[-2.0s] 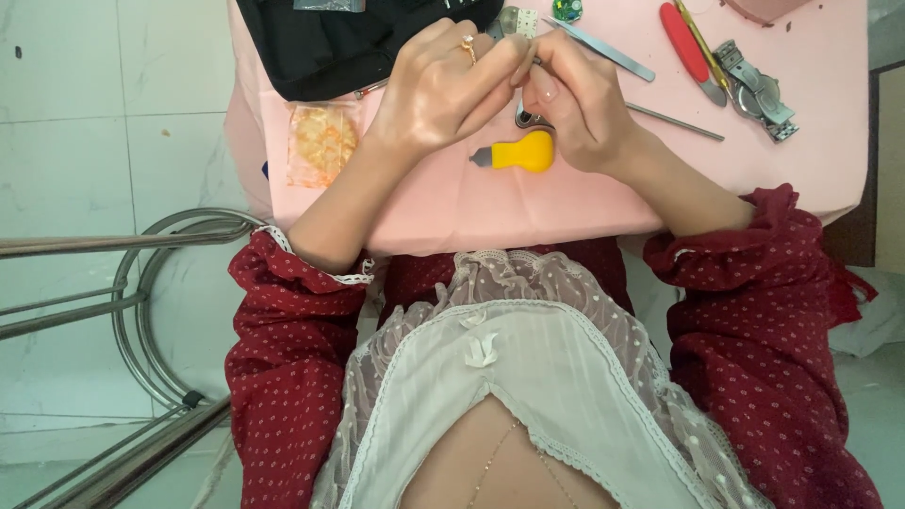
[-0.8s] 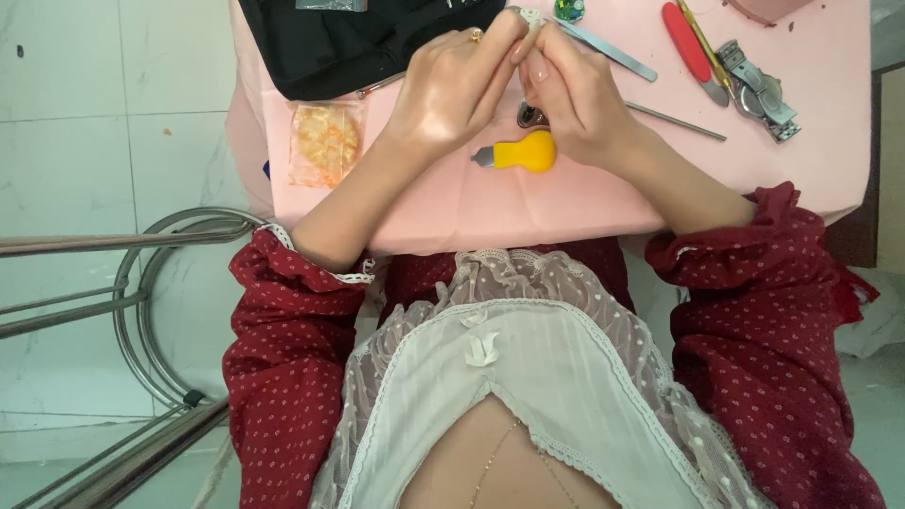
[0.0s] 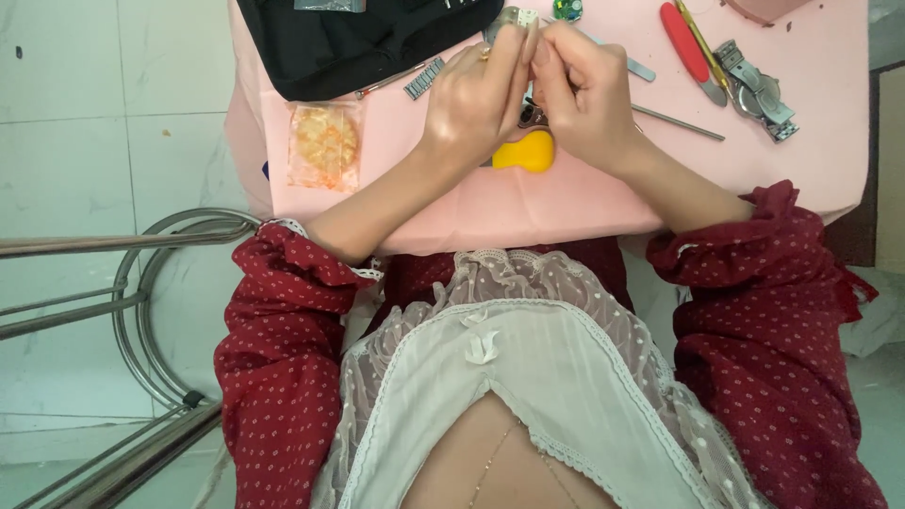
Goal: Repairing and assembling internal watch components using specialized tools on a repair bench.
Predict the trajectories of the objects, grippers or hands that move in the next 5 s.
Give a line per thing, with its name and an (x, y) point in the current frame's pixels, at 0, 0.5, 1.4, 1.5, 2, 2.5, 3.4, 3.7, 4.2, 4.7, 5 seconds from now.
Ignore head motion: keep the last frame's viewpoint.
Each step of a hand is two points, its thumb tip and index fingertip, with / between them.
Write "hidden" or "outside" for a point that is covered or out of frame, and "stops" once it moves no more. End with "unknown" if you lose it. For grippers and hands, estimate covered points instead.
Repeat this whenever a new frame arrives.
small metal watch band link: hidden hidden hidden hidden (544, 46) (510, 145) (497, 155) (481, 150) (459, 143) (441, 137) (442, 132)
silver watch case wrench: (552, 122) (552, 122) (552, 122) (552, 122) (552, 122) (552, 122) (552, 122) (563, 122) (575, 122) (578, 117) (565, 117)
left hand: (522, 51)/(520, 50) (517, 41)/(520, 50) (527, 63)/(532, 72) (522, 60)/(525, 72) (533, 71)/(540, 71) (482, 147)/(514, 148) (475, 148)/(487, 144) (455, 132)/(451, 143) (446, 134)/(442, 140) (425, 127)/(428, 121) (429, 143)/(433, 130)
right hand: (538, 46)/(540, 76) (549, 33)/(545, 78) (556, 50)/(540, 78) (554, 50)/(547, 74) (550, 58)/(549, 75) (513, 146)/(524, 125) (511, 132)/(505, 133) (479, 119)/(493, 113) (587, 155)/(611, 104) (610, 138)/(600, 87) (580, 124)/(581, 98)

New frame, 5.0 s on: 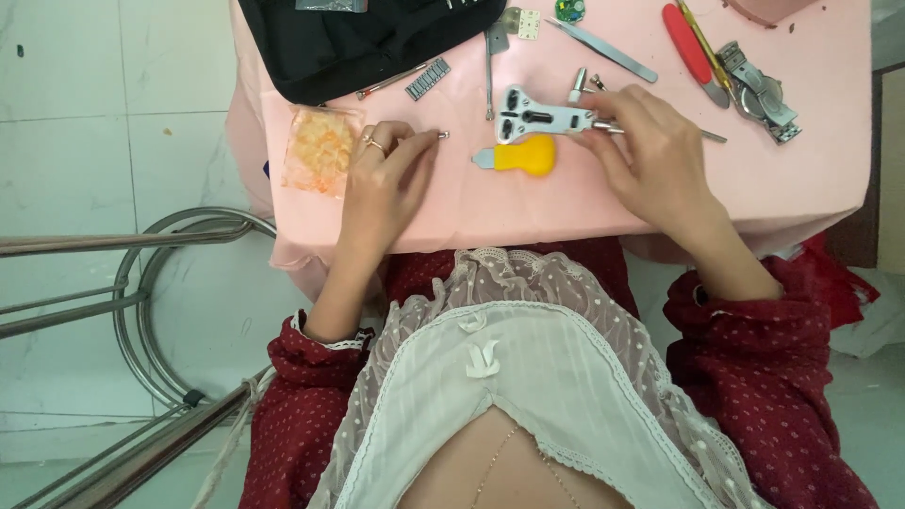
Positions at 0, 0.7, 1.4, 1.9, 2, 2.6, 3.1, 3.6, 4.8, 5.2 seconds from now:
silver watch case wrench: (566, 120) (498, 123) (496, 128) (498, 124) (495, 126) (493, 122) (476, 137) (500, 109) stops
left hand: (430, 145)/(434, 133) (428, 139)/(432, 131) (432, 146)/(432, 143) (434, 141)/(434, 135) (435, 140)/(433, 136) (430, 135)/(429, 127) (374, 113)/(375, 98) (397, 132)/(399, 123) (439, 278)/(445, 262) (430, 287)/(437, 277)
right hand: (581, 127)/(582, 102) (504, 120)/(514, 113) (502, 135)/(505, 114) (503, 132)/(506, 111) (500, 134)/(503, 113) (502, 133)/(504, 111) (493, 146)/(482, 127) (500, 116)/(514, 105) (509, 123)/(515, 108) (505, 123)/(513, 107)

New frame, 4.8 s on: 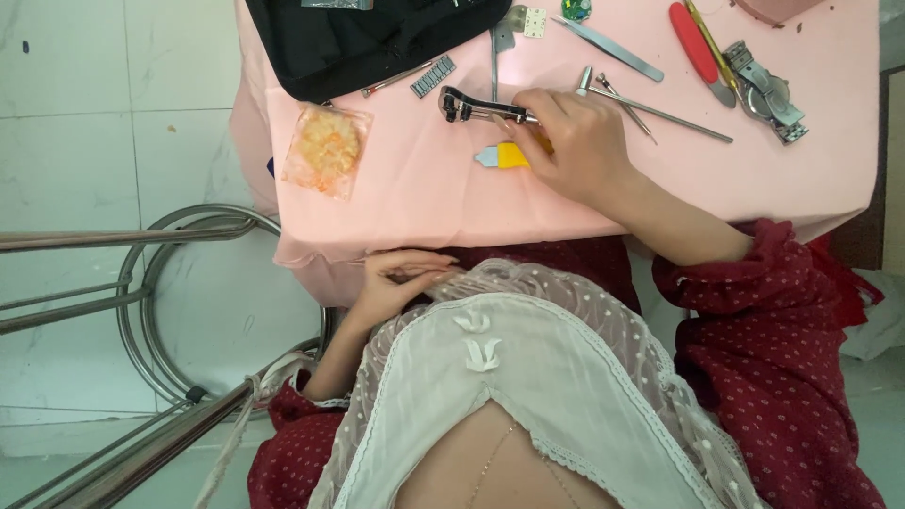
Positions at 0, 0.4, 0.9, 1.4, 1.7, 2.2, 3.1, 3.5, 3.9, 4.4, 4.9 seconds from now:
small metal watch band link: hidden hidden hidden (463, 150) (463, 150) (463, 150) (463, 150) (463, 150) (502, 169) (505, 171) (495, 174)
silver watch case wrench: (509, 112) (509, 111) (506, 115) (513, 107) (513, 107) (513, 136) (557, 173) (582, 136) (610, 132) (601, 135) (603, 132)
left hand: (442, 276)/(448, 260) (434, 285)/(440, 275) (440, 149)/(434, 136) (451, 144)/(447, 126) (466, 162)/(453, 139) (424, 151)/(409, 110) (428, 141)/(411, 112) (462, 161)/(451, 136) (506, 179)/(487, 158) (506, 180)/(500, 168) (484, 172)/(493, 156)
right hand: (514, 120)/(520, 105) (510, 121)/(518, 105) (511, 123)/(514, 105) (517, 117)/(524, 103) (519, 115)/(527, 102) (525, 138)/(508, 120) (569, 177)/(551, 160) (591, 152)/(594, 126) (610, 141)/(619, 123) (608, 145)/(620, 127) (504, 154)/(502, 154)

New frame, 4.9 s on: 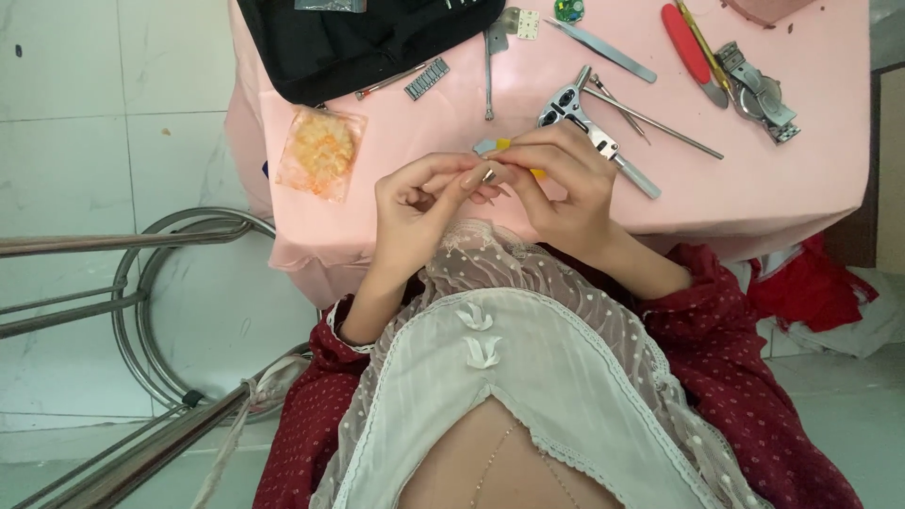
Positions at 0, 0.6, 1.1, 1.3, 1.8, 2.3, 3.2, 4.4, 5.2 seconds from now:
small metal watch band link: (488, 175) (485, 170) (482, 167) (468, 160) (453, 161) (452, 164) hidden hidden hidden
yellow-handled pry knife: (518, 153) (518, 153) (518, 153) (518, 153) (521, 158) (483, 157) (448, 162) (427, 150) (431, 151)
left hand: (478, 173)/(486, 158) (483, 193)/(480, 159) (487, 190)/(476, 157) (460, 175)/(458, 159) (443, 169)/(447, 160) (442, 174)/(449, 160) (437, 176)/(444, 162) (436, 167)/(434, 153) (435, 163)/(435, 161)
right hand: (497, 156)/(494, 155) (493, 148)/(493, 150) (488, 147)/(488, 146) (512, 122)/(512, 110) (500, 169)/(518, 144) (464, 164)/(484, 148) (472, 151)/(465, 149) (416, 163)/(425, 123) (413, 167)/(410, 120)

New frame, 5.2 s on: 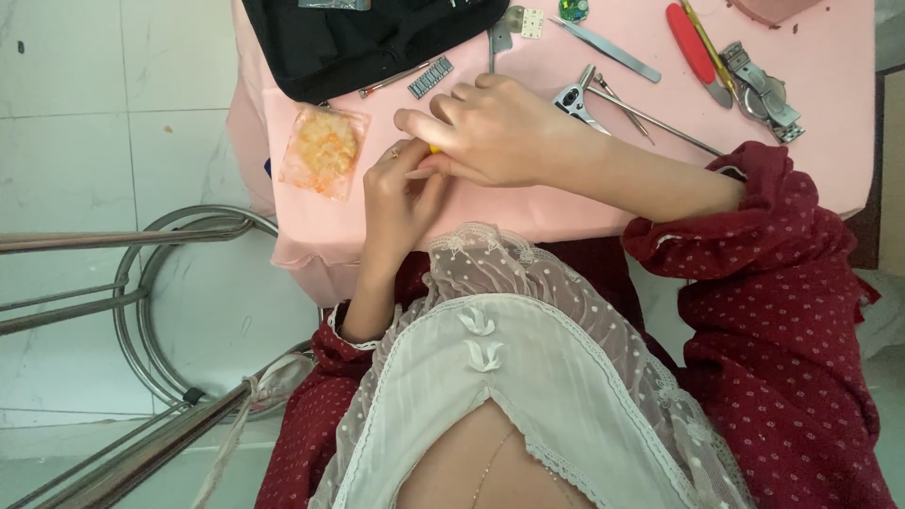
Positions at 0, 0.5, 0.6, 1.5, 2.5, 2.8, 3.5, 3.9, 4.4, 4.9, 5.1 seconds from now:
silver watch case wrench: (591, 127) (591, 127) (591, 127) (586, 123) (488, 148) (481, 157) (488, 164) (496, 164) (505, 174) (565, 111) (570, 127)
yellow-handled pry knife: (436, 148) (445, 141) (443, 142) (446, 146) (446, 155) (452, 163) (444, 159) (443, 162) (446, 168) (442, 157) (433, 152)
small watchmaker's hammer: (652, 120) (652, 120) (652, 120) (607, 88) (651, 118) stops
left hand: (438, 162)/(438, 159) (453, 159)/(446, 143) (453, 159)/(446, 145) (456, 161)/(447, 145) (457, 165)/(449, 155) (459, 172)/(452, 154) (455, 168)/(451, 156) (456, 170)/(451, 152) (455, 172)/(451, 166) (457, 167)/(449, 163) (452, 165)/(442, 160)
right hand: (417, 166)/(414, 118) (650, 97)/(668, 66) (645, 92)/(664, 52) (582, 135)/(579, 110) (507, 158)/(472, 124) (500, 167)/(471, 138) (504, 179)/(487, 152) (514, 187)/(512, 162) (522, 194)/(496, 166) (570, 132)/(558, 88) (573, 143)/(567, 104)

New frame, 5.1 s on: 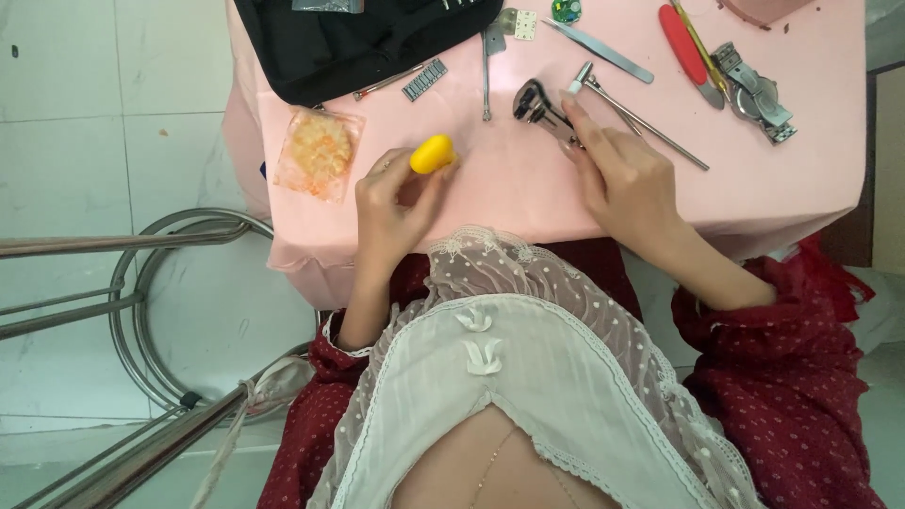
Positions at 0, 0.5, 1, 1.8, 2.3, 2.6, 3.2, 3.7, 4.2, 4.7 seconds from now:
silver watch case wrench: (567, 130) (581, 117) stops
yellow-handled pry knife: (431, 154) (461, 165) (487, 194) (496, 183) (501, 191) (491, 190) (495, 169) (491, 172) (485, 198) (496, 139)
left hand: (450, 167)/(440, 162) (460, 183)/(452, 160) (458, 191)/(458, 159) stops
right hand: (570, 145)/(564, 106) (452, 178)/(448, 140) (484, 215)/(473, 193) (497, 196)/(480, 177) (499, 205)/(483, 186) (487, 203)/(469, 182) (488, 183)/(474, 167) (487, 185)/(472, 169) (480, 211)/(470, 185) (476, 154)/(467, 130)

